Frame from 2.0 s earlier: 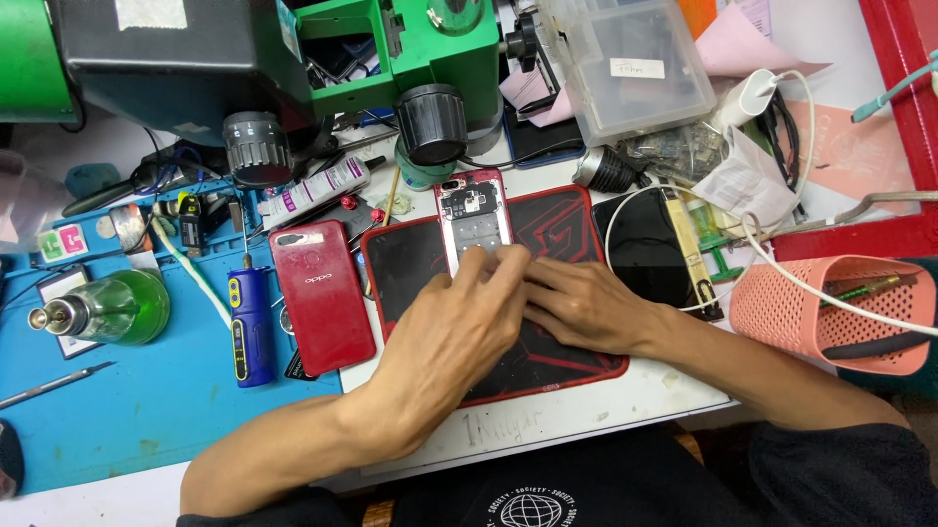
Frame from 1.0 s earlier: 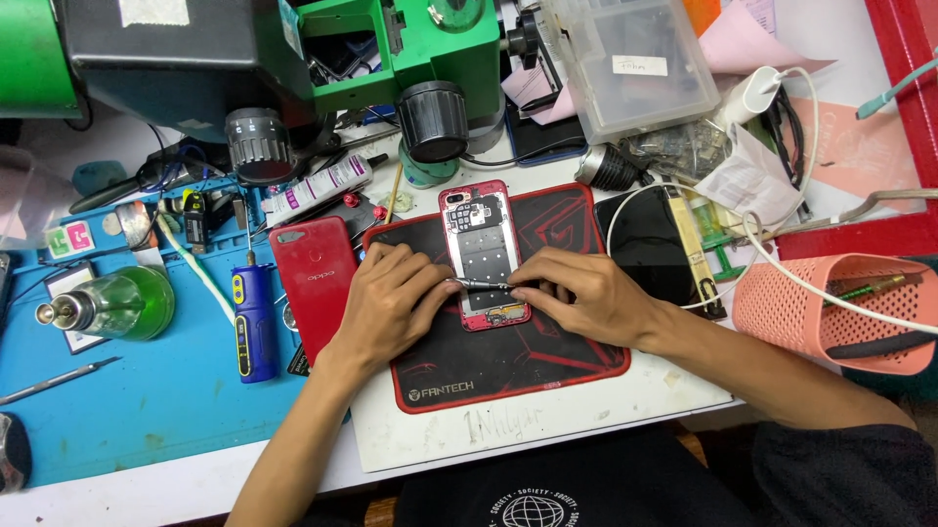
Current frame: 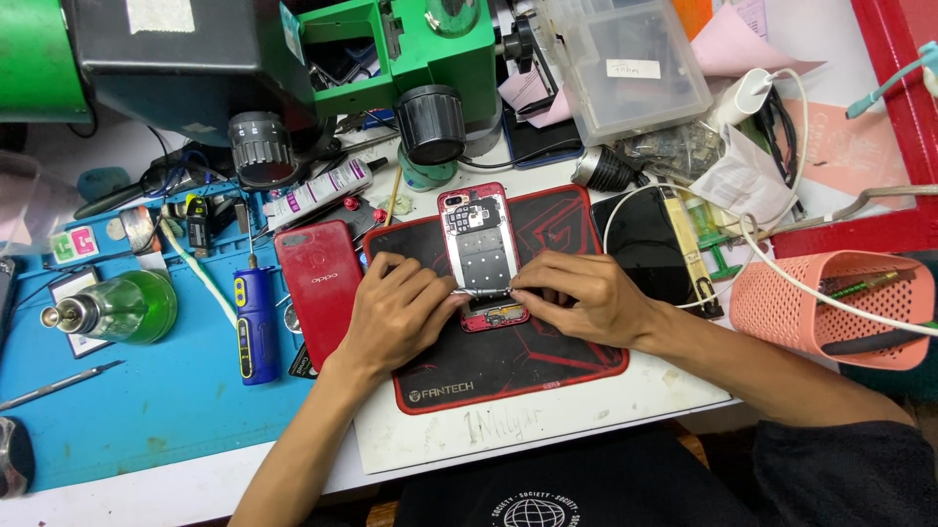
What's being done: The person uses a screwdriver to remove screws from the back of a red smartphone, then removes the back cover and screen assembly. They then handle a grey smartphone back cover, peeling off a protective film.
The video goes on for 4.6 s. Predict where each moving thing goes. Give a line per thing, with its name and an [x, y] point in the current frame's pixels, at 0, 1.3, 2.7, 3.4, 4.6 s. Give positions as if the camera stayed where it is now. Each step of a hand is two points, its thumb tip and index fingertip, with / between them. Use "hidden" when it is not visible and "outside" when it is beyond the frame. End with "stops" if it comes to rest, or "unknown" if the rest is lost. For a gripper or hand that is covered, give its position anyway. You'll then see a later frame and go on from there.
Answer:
thin black and silver phone strip: [482, 293] [487, 288] [488, 282] [487, 286] [479, 315]
left hand: [464, 289]/[454, 291] [463, 291]/[456, 288] [450, 289]/[446, 291] [459, 292]/[454, 287] [413, 340]/[414, 340]
right hand: [513, 290]/[507, 288] [526, 275]/[513, 275] [528, 269]/[523, 264] [525, 272]/[522, 274] [501, 330]/[499, 300]

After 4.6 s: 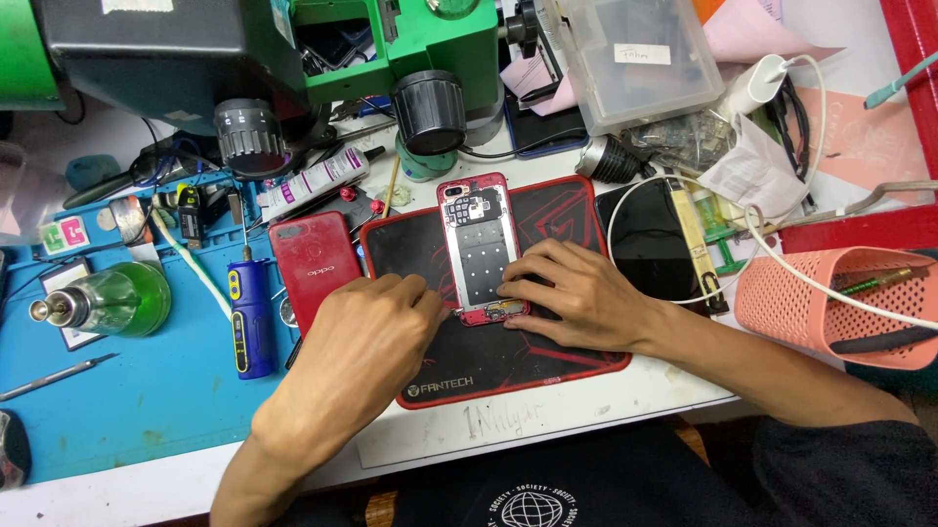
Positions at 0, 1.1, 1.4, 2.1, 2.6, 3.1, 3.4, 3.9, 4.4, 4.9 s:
thin black and silver phone strip: [481, 306] [494, 308] [495, 308] [495, 310] [484, 303] [479, 277] [481, 284] [482, 283] stops
left hand: [413, 332]/[414, 332] [447, 303]/[444, 312] [446, 317]/[481, 307] [444, 303]/[444, 322] [397, 314]/[430, 307] [454, 276]/[449, 269] [449, 285]/[446, 284] [463, 288]/[449, 280] [455, 283]/[448, 275] [451, 284]/[449, 276]
right hand: [503, 321]/[501, 291] [504, 324]/[504, 297] [504, 322]/[510, 297] [503, 325]/[510, 299] [505, 320]/[508, 302] [511, 280]/[505, 276] [515, 277]/[509, 275] [520, 276]/[516, 281] [526, 267]/[520, 269] [527, 266]/[519, 270]

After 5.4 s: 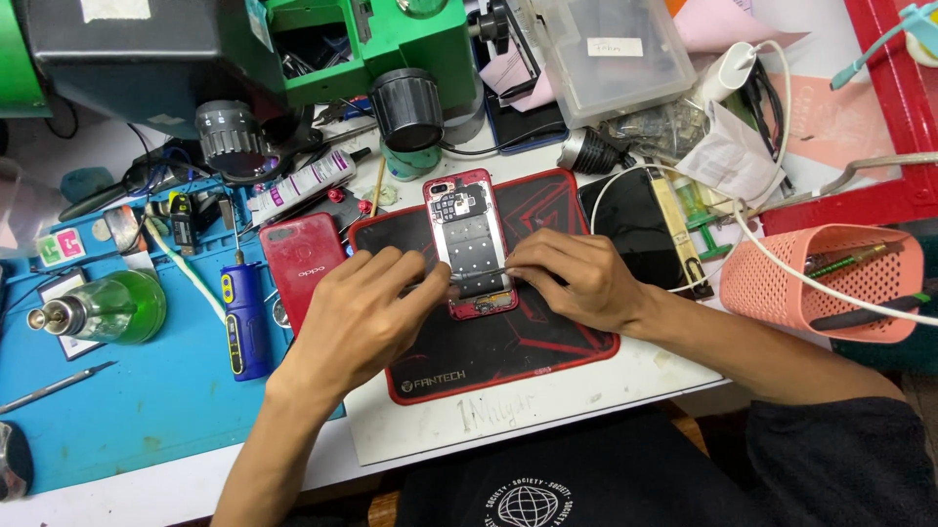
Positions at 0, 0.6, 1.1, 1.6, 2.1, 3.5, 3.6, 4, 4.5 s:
thin black and silver phone strip: [478, 275] [479, 262] [480, 261] [466, 303] [466, 306] [472, 305] [478, 303] [469, 302] [475, 278]
left hand: [431, 278]/[446, 272] [434, 268]/[433, 273] [416, 262]/[438, 266] [431, 325]/[404, 345] [387, 337]/[408, 342] [445, 314]/[410, 331] [398, 335]/[422, 331] [387, 325]/[422, 305] [447, 272]/[450, 270]
right hand: [508, 261]/[500, 265] [512, 258]/[517, 253] [513, 257]/[516, 256] [486, 307]/[480, 268] [487, 304]/[482, 276] [490, 304]/[485, 278] [489, 305]/[486, 279] [487, 301]/[477, 269] [493, 276]/[487, 272]

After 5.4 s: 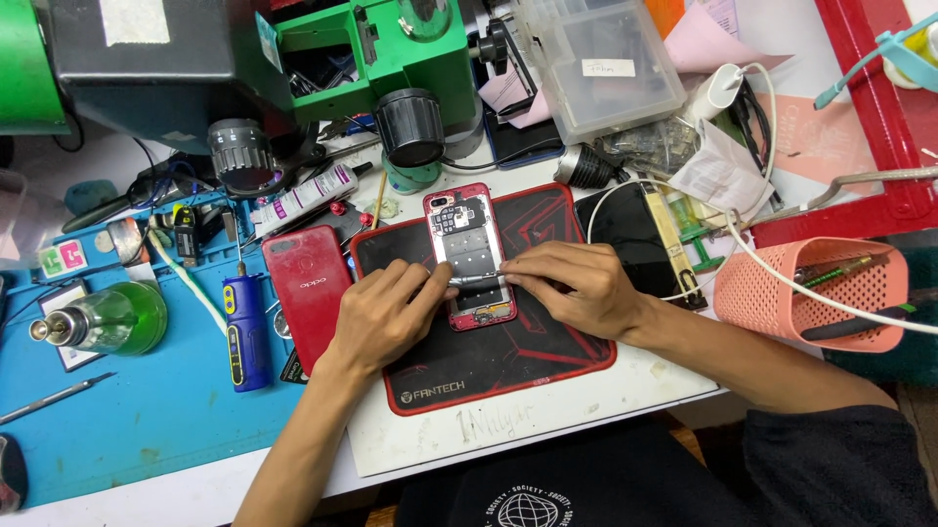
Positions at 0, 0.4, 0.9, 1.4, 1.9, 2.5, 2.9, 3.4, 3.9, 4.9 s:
thin black and silver phone strip: [476, 278] [477, 275] [474, 276] [471, 277] [472, 278] [474, 280] [487, 302] [479, 315] hidden hidden
left hand: [444, 280]/[446, 272] [442, 281]/[452, 268] [445, 284]/[444, 269] [439, 288]/[443, 268] [438, 288]/[441, 268] [435, 286]/[443, 270] [439, 321]/[449, 320] [402, 350]/[427, 346] [405, 368]/[485, 316] [423, 332]/[468, 314]
right hand: [510, 269]/[502, 269] [510, 265]/[504, 263] [516, 261]/[505, 258] [512, 263]/[508, 266] [509, 262]/[507, 269] [510, 263]/[508, 274] [499, 288]/[502, 295] [492, 323]/[493, 301] [496, 318]/[496, 304] [496, 315]/[502, 303]

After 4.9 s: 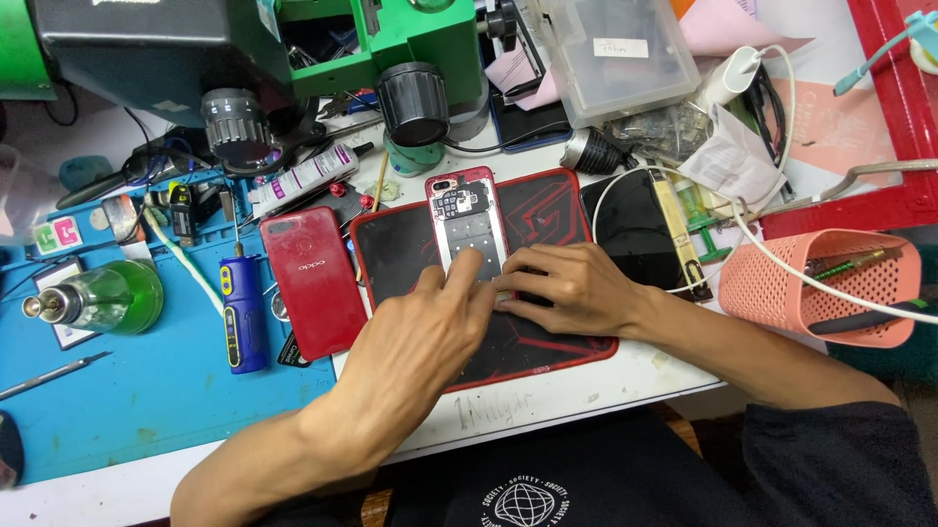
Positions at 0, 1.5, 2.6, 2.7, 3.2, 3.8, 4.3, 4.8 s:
left hand: [423, 311]/[470, 294] [450, 298]/[442, 313] [469, 305]/[422, 323] [468, 303]/[426, 323] [492, 311]/[460, 320] [458, 312]/[471, 321] [463, 320]/[510, 308] [466, 316]/[514, 303]
right hand: [499, 296]/[505, 284] [511, 289]/[507, 283] [516, 277]/[521, 270] [513, 279]/[518, 270] [530, 262]/[505, 257] [515, 262]/[505, 247] stops

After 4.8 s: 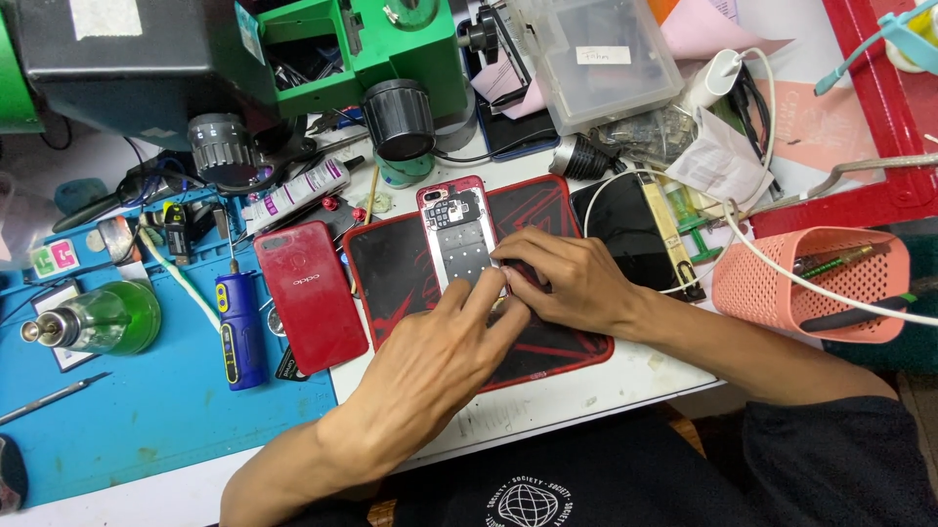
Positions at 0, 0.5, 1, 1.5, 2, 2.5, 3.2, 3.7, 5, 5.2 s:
left hand: [457, 321]/[503, 307] [471, 320]/[505, 303] [481, 316]/[497, 320] [500, 302]/[491, 313] [444, 317]/[467, 301] [453, 291]/[425, 299] [436, 293]/[415, 302] [421, 290]/[407, 310] [388, 290]/[414, 300] [441, 293]/[410, 311]
right hand: [505, 267]/[496, 257] [508, 270]/[497, 256] [512, 269]/[497, 259] [514, 261]/[501, 260] [512, 262]/[498, 254] [496, 293]/[500, 276] [509, 273]/[515, 266] [516, 268]/[514, 264] stops

